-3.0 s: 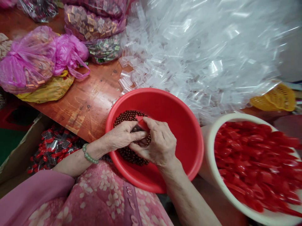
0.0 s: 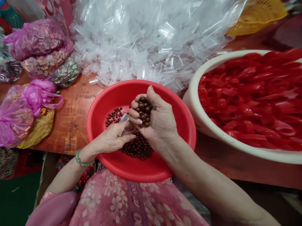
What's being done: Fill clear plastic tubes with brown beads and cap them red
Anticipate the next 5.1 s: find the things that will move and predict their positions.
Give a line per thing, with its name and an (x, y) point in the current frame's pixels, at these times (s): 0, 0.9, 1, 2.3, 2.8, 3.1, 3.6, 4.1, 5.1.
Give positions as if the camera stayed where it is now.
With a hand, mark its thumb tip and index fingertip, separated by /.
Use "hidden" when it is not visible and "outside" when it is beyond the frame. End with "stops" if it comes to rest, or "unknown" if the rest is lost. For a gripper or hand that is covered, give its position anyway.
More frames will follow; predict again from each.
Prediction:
clear plastic tube: (126, 123) (127, 126) (127, 125) (125, 134) (120, 130) (121, 131) (118, 133) (116, 131) (118, 130)
red plastic cap: hidden hidden hidden hidden hidden hidden (137, 121) (140, 108) (131, 126)
left hand: (138, 138)/(140, 133) (141, 138)/(137, 136) (139, 135)/(138, 129) (134, 140)/(134, 129) (131, 141)/(130, 127) (133, 139)/(133, 126) (129, 140)/(127, 127) (127, 138)/(126, 128) (131, 137)/(131, 126)
right hand: (151, 79)/(138, 100) (153, 82)/(141, 103) (151, 87)/(143, 104) (201, 118)/(208, 121) unknown

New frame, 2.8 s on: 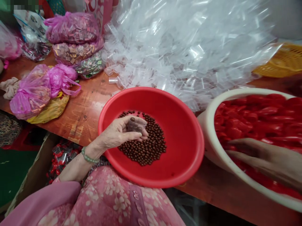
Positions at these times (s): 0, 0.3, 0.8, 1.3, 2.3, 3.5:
clear plastic tube: (136, 126) (137, 127) (133, 128) (131, 126) (133, 127) (126, 131)
red plastic cap: hidden hidden (159, 120) (169, 107) (146, 126) hidden
left hand: (146, 137)/(146, 126) (149, 136)/(149, 125) (144, 136)/(144, 125) (142, 135)/(142, 126) (145, 135)/(146, 126) (141, 136)/(134, 136)

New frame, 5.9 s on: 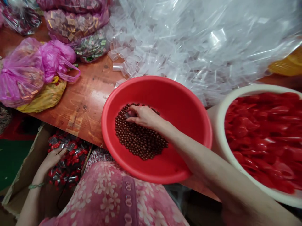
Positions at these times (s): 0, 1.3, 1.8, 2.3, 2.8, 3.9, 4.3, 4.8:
clear plastic tube: (130, 115) (141, 126) (136, 129) (130, 133) (123, 138) (149, 141) (148, 140) (147, 133)
left hand: (70, 148)/(67, 153) (110, 120)/(112, 121) (111, 120)/(113, 121) (112, 119)/(113, 121) (108, 118)/(106, 110) (157, 146)/(151, 146) (159, 146)/(154, 144) (154, 140)/(157, 137)
right hand: (128, 119)/(129, 114) (140, 131)/(139, 125) (144, 108)/(144, 111) (127, 139)/(125, 142) (123, 146)/(115, 137) (159, 152)/(157, 143) (161, 149)/(167, 143) (246, 142)/(234, 136)

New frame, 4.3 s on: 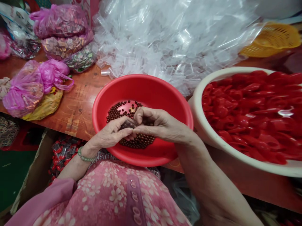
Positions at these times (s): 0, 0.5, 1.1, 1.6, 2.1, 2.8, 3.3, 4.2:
clear plastic tube: (127, 126) (124, 119) (132, 118) (140, 119) (133, 122) (133, 122) (135, 124) (129, 121)
red plastic cap: hidden hidden hidden (212, 113) (147, 125) (151, 120) (138, 116) (132, 115)
left hand: (137, 129)/(135, 130) (131, 124)/(133, 122) (140, 123)/(138, 119) (155, 122)/(151, 115) (144, 125)/(144, 121) (140, 125)/(142, 123) (144, 129)/(146, 125) (139, 119)/(136, 132)
right hand: (135, 130)/(143, 126) (209, 117)/(202, 115) (222, 118)/(228, 116) (214, 116)/(211, 106) (144, 125)/(136, 122) (154, 116)/(148, 114) (140, 116)/(140, 111) (124, 131)/(128, 112)

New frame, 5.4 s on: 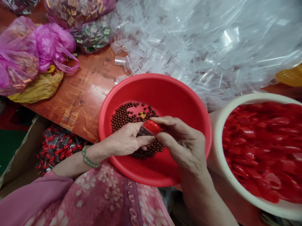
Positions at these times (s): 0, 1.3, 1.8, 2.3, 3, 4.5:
clear plastic tube: (146, 132) (146, 141) (108, 144) hidden hidden hidden
red plastic cap: (152, 127) (149, 130) (112, 133) hidden hidden hidden
handful of brown beads: hidden hidden hidden hidden (130, 147) (186, 119)
left hand: (161, 140)/(150, 142) (146, 117)/(152, 135) (109, 127)/(122, 139) unknown
right hand: (151, 135)/(149, 121) (133, 143)/(144, 121) (148, 122)/(148, 105) (131, 133)/(133, 128) (126, 157)/(126, 153) (220, 87)/(188, 108)

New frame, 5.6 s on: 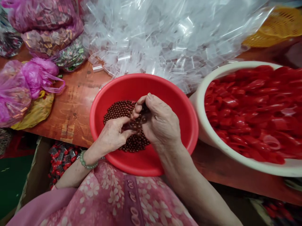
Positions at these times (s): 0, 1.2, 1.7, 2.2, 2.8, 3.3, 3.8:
clear plastic tube: (130, 127) (131, 129) (130, 130) (126, 129) (128, 117) (127, 126) (120, 122)
red plastic cap: hidden hidden hidden hidden hidden (226, 121) (126, 137)
handful of brown beads: (143, 115) (153, 130) (148, 132) hidden hidden hidden hidden
left hand: (134, 131)/(133, 131) (139, 136)/(138, 130) (137, 138)/(136, 134) (134, 134)/(134, 130) (138, 126)/(136, 120) (137, 131)/(135, 121) (132, 126)/(128, 120)
right hand: (146, 92)/(141, 104) (138, 135)/(139, 130) (133, 138)/(139, 136) (132, 137)/(143, 134) (214, 109)/(226, 112) (228, 119)/(208, 110) (138, 131)/(139, 127)

